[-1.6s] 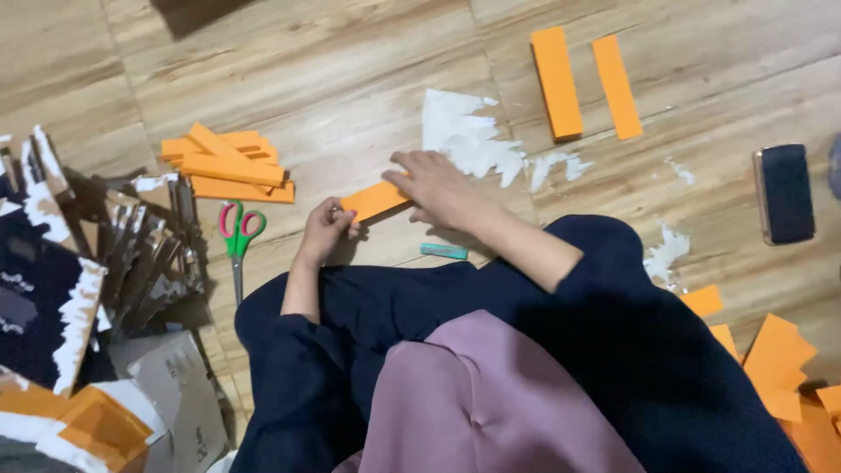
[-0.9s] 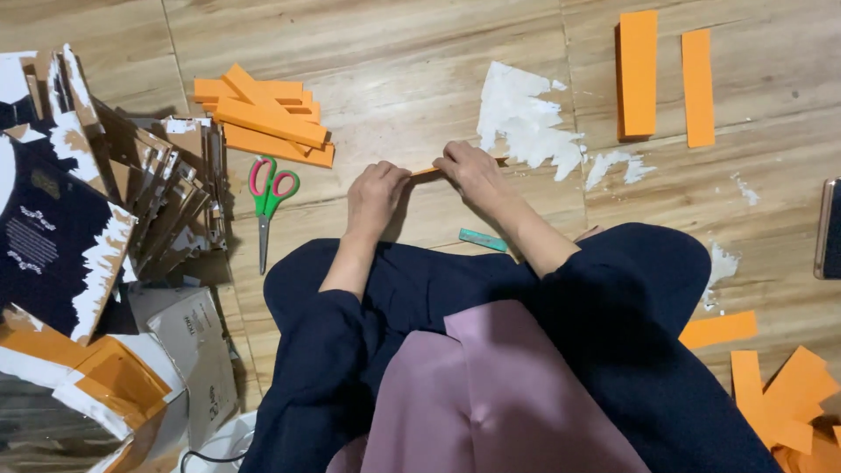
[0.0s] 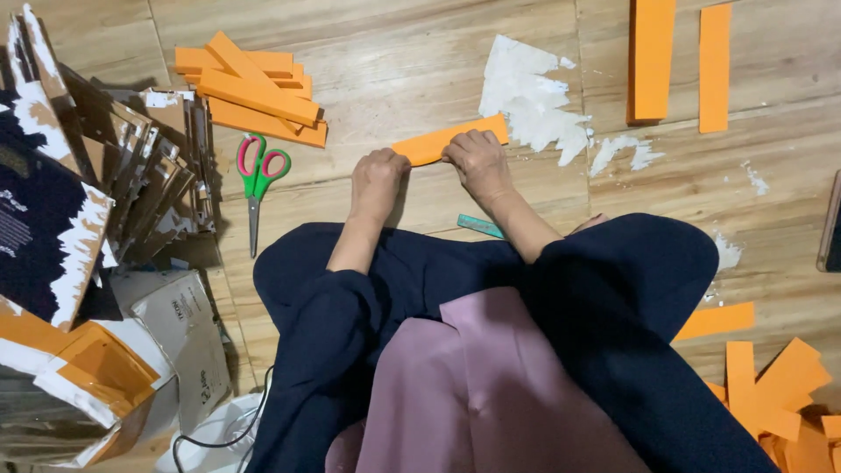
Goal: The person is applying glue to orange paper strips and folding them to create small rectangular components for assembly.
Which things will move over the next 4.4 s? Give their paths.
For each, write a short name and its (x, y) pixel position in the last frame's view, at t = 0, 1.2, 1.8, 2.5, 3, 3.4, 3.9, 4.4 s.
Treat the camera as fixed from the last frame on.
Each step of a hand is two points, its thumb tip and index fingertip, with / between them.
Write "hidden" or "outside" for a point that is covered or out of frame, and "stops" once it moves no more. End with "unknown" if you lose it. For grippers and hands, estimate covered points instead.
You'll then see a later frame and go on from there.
orange paper strip: (444, 143) (424, 143) (443, 139) (441, 139) (442, 138) (440, 141) (440, 136) (433, 142)
left hand: (410, 163)/(405, 168) (397, 157)/(380, 142) (467, 207)/(456, 149) (466, 204)/(453, 146) (464, 204)/(453, 146) (462, 207)/(450, 147) (439, 196)/(397, 158) (382, 148)/(380, 144)
right hand: (440, 151)/(449, 155) (439, 147)/(446, 144) (477, 145)/(478, 138) (488, 130)/(492, 131) (487, 132)/(490, 131) (444, 185)/(461, 138) (452, 177)/(487, 128) (475, 147)/(481, 145)

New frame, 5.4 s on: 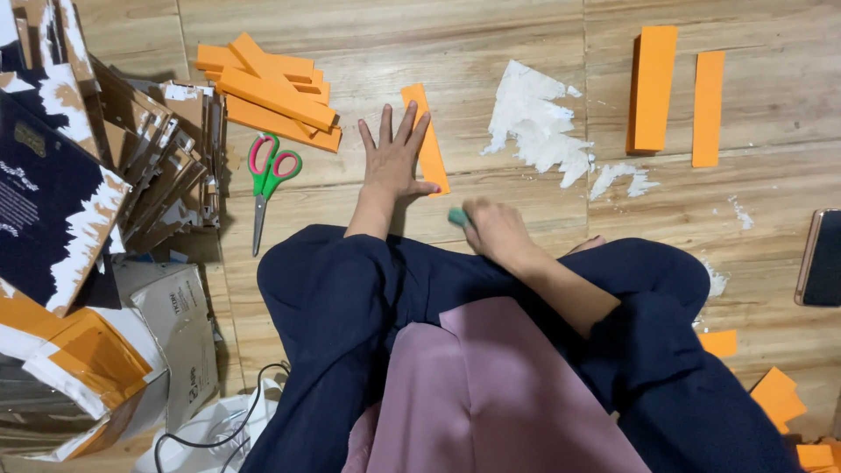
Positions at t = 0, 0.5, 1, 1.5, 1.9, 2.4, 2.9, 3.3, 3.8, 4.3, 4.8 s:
orange paper strip: (426, 139) (423, 132) (425, 135) (423, 140) (424, 142) (424, 136) (423, 144) (424, 138) (425, 134) (426, 146) (371, 127)
small teal stick tool: (470, 221) (440, 141) (424, 72) (437, 135) (465, 198) (428, 99) (447, 92) (462, 147) (419, 69) (486, 226) (553, 269)
left hand: (440, 190)/(426, 114) (441, 189)/(415, 110) (443, 193)/(410, 111) (438, 195)/(412, 112) (436, 195)/(412, 112) (439, 194)/(411, 111) (436, 201)/(411, 116) (439, 193)/(414, 119) (440, 192)/(413, 117) (435, 202)/(434, 132) (421, 172)/(418, 152)
right hand: (468, 225)/(468, 214) (445, 147)/(445, 139) (427, 80)/(429, 72) (440, 133)/(438, 131) (466, 205)/(466, 195) (431, 109)/(425, 100) (444, 101)/(453, 94) (457, 159)/(460, 145) (420, 81)/(420, 74) (485, 219)/(479, 218) (638, 123)/(665, 120)

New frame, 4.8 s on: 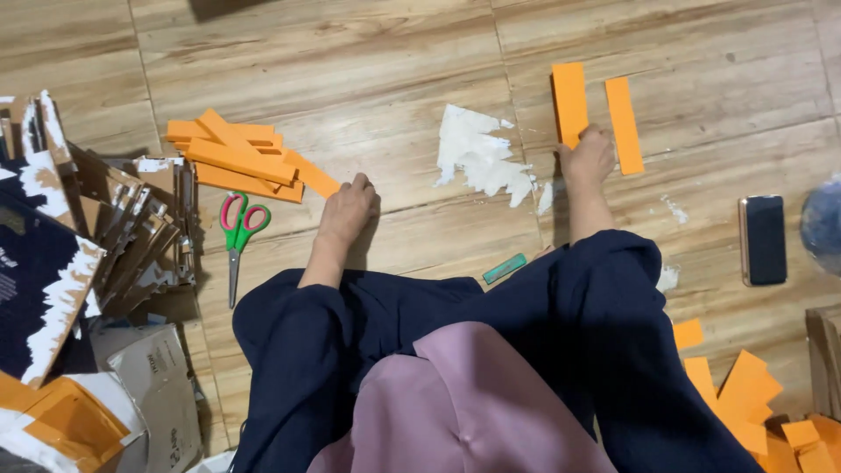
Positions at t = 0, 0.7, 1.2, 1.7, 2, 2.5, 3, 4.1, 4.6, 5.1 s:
orange paper strip: (319, 180) (288, 164) (257, 149) stops
orange paper strip: (570, 105) (564, 114) (544, 121) (397, 200) (410, 200) (400, 204) (395, 215) (408, 194) (406, 190) (393, 191)
left hand: (375, 214)/(369, 197) (299, 170)/(299, 152) (330, 198)/(368, 208) (370, 217)/(366, 208) (374, 217)/(369, 201) (372, 220)/(373, 209) (380, 217)/(373, 207) (384, 214)/(381, 219) (379, 216)/(376, 216) (415, 233)/(401, 183)
right hand: (559, 147)/(581, 141) (566, 150)/(572, 150) (518, 135)/(523, 144) (434, 205)/(449, 152) (444, 200)/(444, 190) (429, 197)/(441, 158) (413, 208)/(414, 205) (411, 202)/(416, 202) (413, 200)/(416, 195) (393, 196)/(401, 199)

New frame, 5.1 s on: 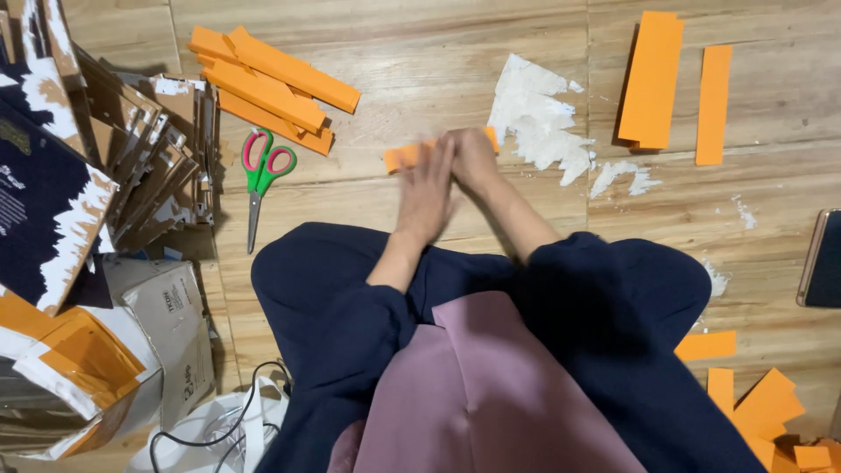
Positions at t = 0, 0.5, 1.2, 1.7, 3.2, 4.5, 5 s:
orange paper strip: (442, 150) (440, 149) (437, 147) (437, 148) (429, 138) stops
left hand: (456, 199)/(451, 141) (470, 204)/(460, 152) (469, 200)/(458, 148) (459, 199)/(455, 149) (428, 149)/(428, 108) (442, 183)/(431, 114) (447, 188)/(434, 122)
right hand: (436, 152)/(444, 157) (471, 152)/(474, 150) (483, 145)/(485, 142) (451, 186)/(442, 150) (458, 172)/(461, 164) (496, 264)/(487, 257) (512, 224)/(513, 218)

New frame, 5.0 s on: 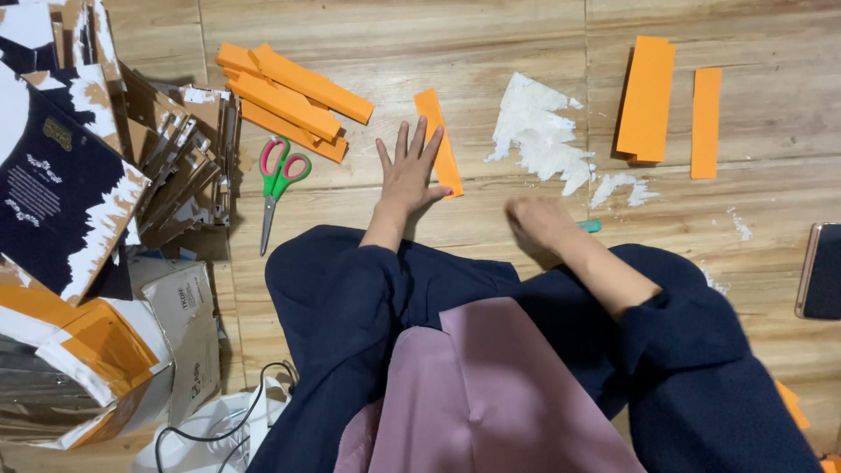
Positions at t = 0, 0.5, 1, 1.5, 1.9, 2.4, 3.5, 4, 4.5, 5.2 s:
orange paper strip: (439, 143) (418, 168) (438, 181) (442, 196) (450, 197) (447, 189) (429, 163) (437, 163) (429, 162) (431, 160)
left hand: (452, 190)/(440, 128) (402, 140)/(384, 126) (438, 143)/(431, 145) (449, 156)/(442, 156) (457, 155)/(449, 156) (446, 144)/(439, 146) (430, 190)/(424, 187) (440, 211)/(431, 209) (435, 207)/(426, 206) (433, 199)/(427, 201)
right hand: (515, 225)/(516, 219) (429, 196)/(435, 190) (450, 141)/(457, 139) (461, 151)/(462, 145) (464, 142)/(469, 137) (452, 147)/(457, 144) (434, 221)/(435, 216) (441, 225)/(444, 218) (445, 224)/(446, 222) (441, 213)/(446, 211)

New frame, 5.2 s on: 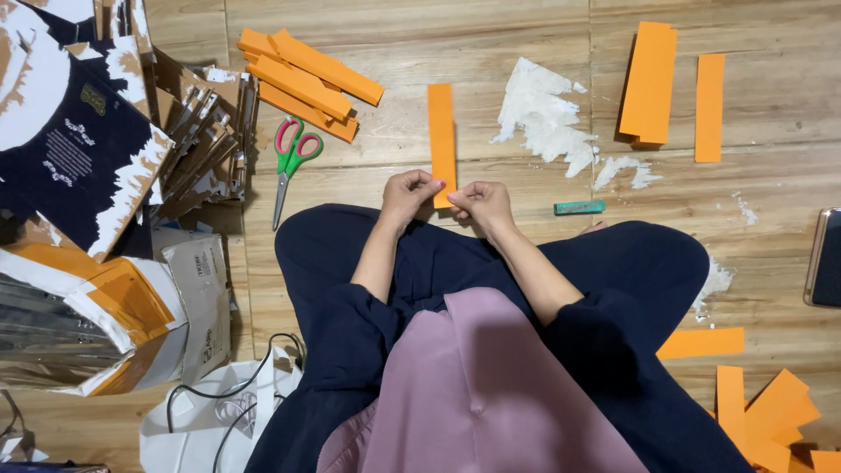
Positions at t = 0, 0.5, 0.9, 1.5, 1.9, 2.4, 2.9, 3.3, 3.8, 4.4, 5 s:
orange paper strip: (442, 146) (435, 144) (435, 142) (435, 136) (436, 134) (437, 138) (439, 143) (440, 139) (434, 140) (459, 135) (460, 159)
small teal stick tool: (578, 208) (578, 208) (498, 164) (445, 147) (432, 54) (447, 153) (468, 194) (448, 106) (494, 32) stops
left hand: (443, 184)/(438, 186) (448, 174)/(447, 139) (448, 182)/(438, 122) (448, 186)/(431, 114) (448, 186)/(428, 110) (447, 189)/(432, 118) (444, 195)/(433, 118) (446, 195)/(430, 116) (452, 164)/(423, 107) (453, 133)/(447, 119) (444, 143)/(438, 136)
right hand: (451, 197)/(456, 197) (478, 209)/(485, 196) (496, 177)/(495, 163) (446, 165)/(447, 159) (442, 72)/(440, 65) (450, 166)/(451, 161) (469, 212)/(470, 198) (443, 123)/(451, 116) (432, 135)/(437, 138) (461, 151)/(458, 154) (472, 169)/(472, 168)

